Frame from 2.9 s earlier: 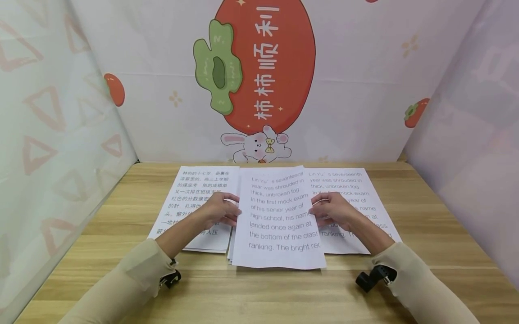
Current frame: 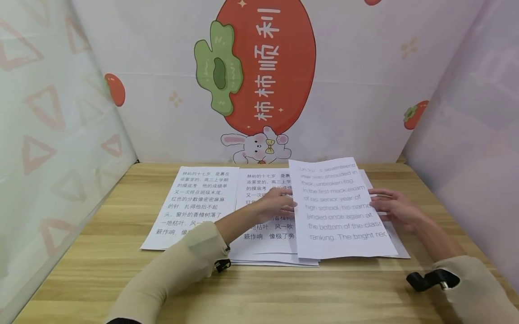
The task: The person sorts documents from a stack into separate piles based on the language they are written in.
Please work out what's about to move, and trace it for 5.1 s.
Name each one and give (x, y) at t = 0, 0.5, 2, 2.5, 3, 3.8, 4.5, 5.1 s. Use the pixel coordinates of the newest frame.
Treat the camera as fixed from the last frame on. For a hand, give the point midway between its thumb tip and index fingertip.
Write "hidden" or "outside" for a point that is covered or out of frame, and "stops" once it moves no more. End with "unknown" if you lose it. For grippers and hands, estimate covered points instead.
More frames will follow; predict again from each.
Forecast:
white sheet with English text: (337, 210) (347, 208) (352, 209) stops
left hand: (296, 199) (311, 201) (299, 197) (271, 198) (248, 196) (232, 197) (232, 194) (235, 192)
right hand: (369, 200) (381, 197) (390, 197) (354, 197) (327, 201) (315, 202) stops

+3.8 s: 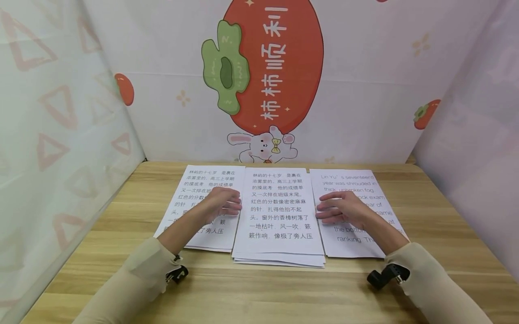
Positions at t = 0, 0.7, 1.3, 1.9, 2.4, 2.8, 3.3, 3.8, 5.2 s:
white sheet with Chinese text: (278, 209) (278, 209) (280, 210) (280, 212) (279, 212) (282, 208) (283, 210) (281, 213) (247, 190)
left hand: (238, 196) (238, 194) (241, 191) (248, 202) (245, 202) (244, 200) (245, 199) (247, 205) (210, 185)
right hand: (322, 202) (323, 200) (319, 201) (313, 205) (313, 206) (315, 207) (315, 206) (314, 211) (286, 192)

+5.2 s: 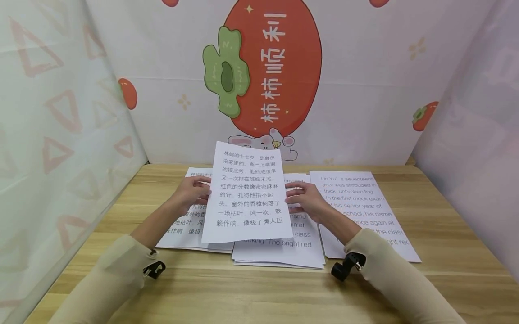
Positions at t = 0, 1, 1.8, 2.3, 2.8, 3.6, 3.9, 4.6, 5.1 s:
white sheet with Chinese text: (247, 192) (219, 197) (207, 202) stops
left hand: (211, 187) (185, 186) (172, 190) (169, 193) unknown
right hand: (286, 194) (255, 199) (239, 203) (242, 201) (245, 200) (292, 201) (310, 200) (320, 202) (322, 202)

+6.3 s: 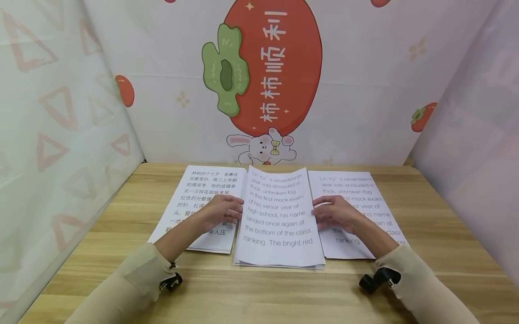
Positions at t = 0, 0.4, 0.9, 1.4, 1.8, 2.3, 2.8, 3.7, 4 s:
white sheet with English text: (278, 216) (279, 217) (281, 216) (280, 213) (280, 211) (283, 204) (292, 201) (314, 204) (321, 203)
left hand: (242, 206) (245, 212) (243, 213) (243, 212) (243, 210) (245, 208) (254, 206) (276, 201) (283, 200)
right hand: (312, 210) (311, 211) (313, 213) (315, 211) (315, 210) (319, 208) (328, 204) (350, 203) (357, 202)

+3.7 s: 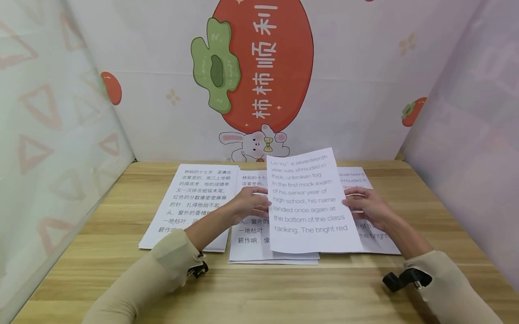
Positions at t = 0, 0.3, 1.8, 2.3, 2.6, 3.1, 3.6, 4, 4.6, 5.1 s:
white sheet with English text: (307, 201) (315, 200) (354, 205) stops
left hand: (270, 198) (276, 197) (318, 204) (313, 202) (295, 195) (267, 192) (247, 193) (233, 193) (230, 196) (229, 195)
right hand: (343, 199) (349, 198) (390, 197) (396, 197) (381, 193) (340, 193) (319, 197) (314, 199) stops

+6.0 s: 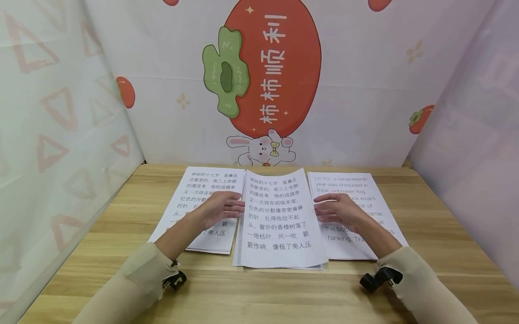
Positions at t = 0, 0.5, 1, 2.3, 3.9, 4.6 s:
white sheet with Chinese text: (280, 218) (277, 220) (279, 220) (244, 200) (204, 205) (206, 206)
left hand: (239, 198) (244, 205) (244, 209) (211, 187) (169, 187) (194, 187)
right hand: (317, 205) (312, 209) (311, 210) (278, 192) (239, 202) (273, 200)

